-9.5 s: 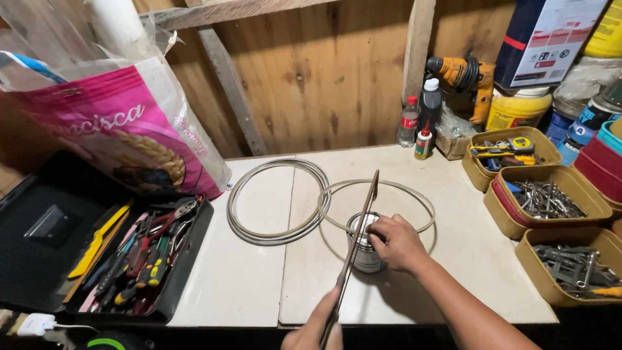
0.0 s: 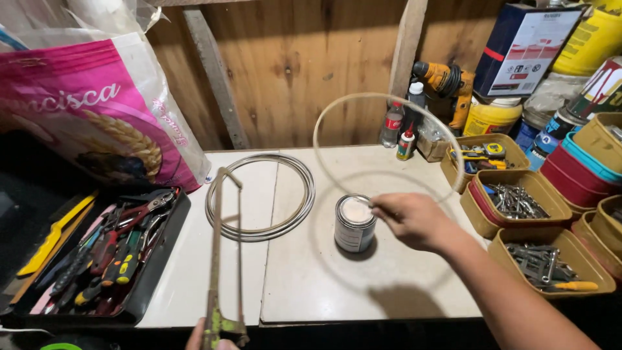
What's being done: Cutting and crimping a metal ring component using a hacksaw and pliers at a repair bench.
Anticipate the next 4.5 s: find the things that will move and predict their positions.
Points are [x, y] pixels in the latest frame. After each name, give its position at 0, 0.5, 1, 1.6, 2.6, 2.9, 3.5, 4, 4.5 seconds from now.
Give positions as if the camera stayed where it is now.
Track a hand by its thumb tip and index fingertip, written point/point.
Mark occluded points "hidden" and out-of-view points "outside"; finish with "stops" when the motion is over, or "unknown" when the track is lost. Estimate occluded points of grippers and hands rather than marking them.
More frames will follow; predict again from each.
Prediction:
hacksaw: [222, 264] [309, 231] [350, 206] [349, 199] [345, 213] [348, 222] [340, 247] [344, 239] [350, 225]
single thin metal ring: [388, 151] [372, 188] [373, 190] [372, 191] [367, 189] stops
left hand: [220, 333]/[197, 321] [298, 315]/[283, 285] [337, 288]/[324, 261] [336, 281]/[322, 254] [334, 286]/[320, 263] [338, 292]/[326, 271] [325, 325]/[317, 300] [330, 311]/[321, 284] [335, 295]/[327, 269]
right hand: [375, 212]/[370, 209] [368, 211]/[364, 203] [374, 198]/[371, 194] [371, 196]/[369, 191] [362, 207]/[361, 200] [361, 216]/[360, 214] stops

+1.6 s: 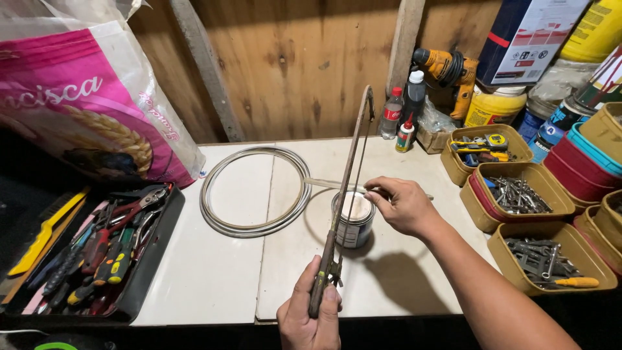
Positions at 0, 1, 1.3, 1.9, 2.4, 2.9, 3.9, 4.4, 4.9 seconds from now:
hacksaw: [344, 202] [341, 215] [344, 223] [337, 248] [340, 240] [346, 226] [342, 227] [335, 248] [336, 244]
left hand: [330, 288]/[316, 260] [329, 291]/[315, 266] [334, 296]/[321, 273] [321, 329]/[313, 303] [325, 315]/[316, 287] [331, 299]/[322, 272] [326, 300]/[317, 275] [320, 323]/[319, 310] [322, 322]/[322, 309]
right hand: [368, 195]/[366, 189] [359, 206]/[359, 198] [359, 215]/[358, 212] stops

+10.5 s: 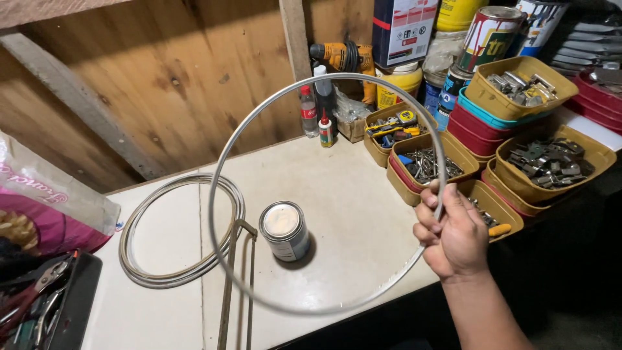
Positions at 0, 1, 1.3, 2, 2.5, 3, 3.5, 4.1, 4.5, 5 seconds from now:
hacksaw: hidden hidden [236, 274] [269, 265] [276, 267] [273, 262] [268, 257] [268, 264] [270, 250] [268, 232]
single thin metal ring: [327, 192] [289, 283] stops
right hand: [451, 184]/[430, 182] [299, 213]/[293, 202] [296, 213]/[289, 210] [295, 214]/[292, 209] stops

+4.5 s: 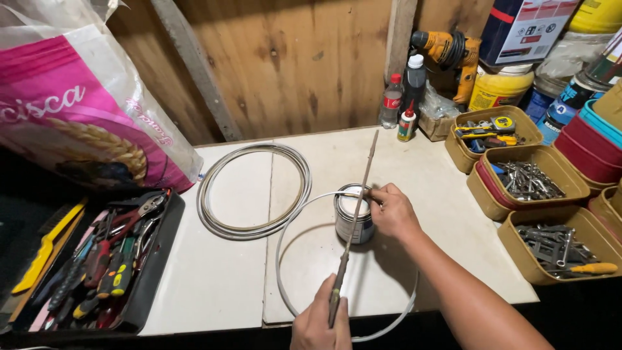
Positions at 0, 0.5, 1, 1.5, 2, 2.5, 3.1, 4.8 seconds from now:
hacksaw: [354, 226] [354, 208] [357, 196] [359, 191] [352, 219] [349, 230] [353, 226] [343, 223]
left hand: [342, 300]/[333, 277] [343, 281]/[331, 256] [347, 264]/[337, 242] [350, 259]/[343, 229] [341, 277]/[342, 256] [335, 299]/[340, 273] [338, 282]/[345, 251] [332, 298]/[332, 271]
right hand: [372, 200]/[366, 193] [371, 199]/[368, 191] [371, 200]/[367, 191] [369, 201]/[366, 192] [369, 204]/[366, 194] [371, 202]/[368, 192] [369, 200]/[366, 196] [359, 207]/[353, 204]

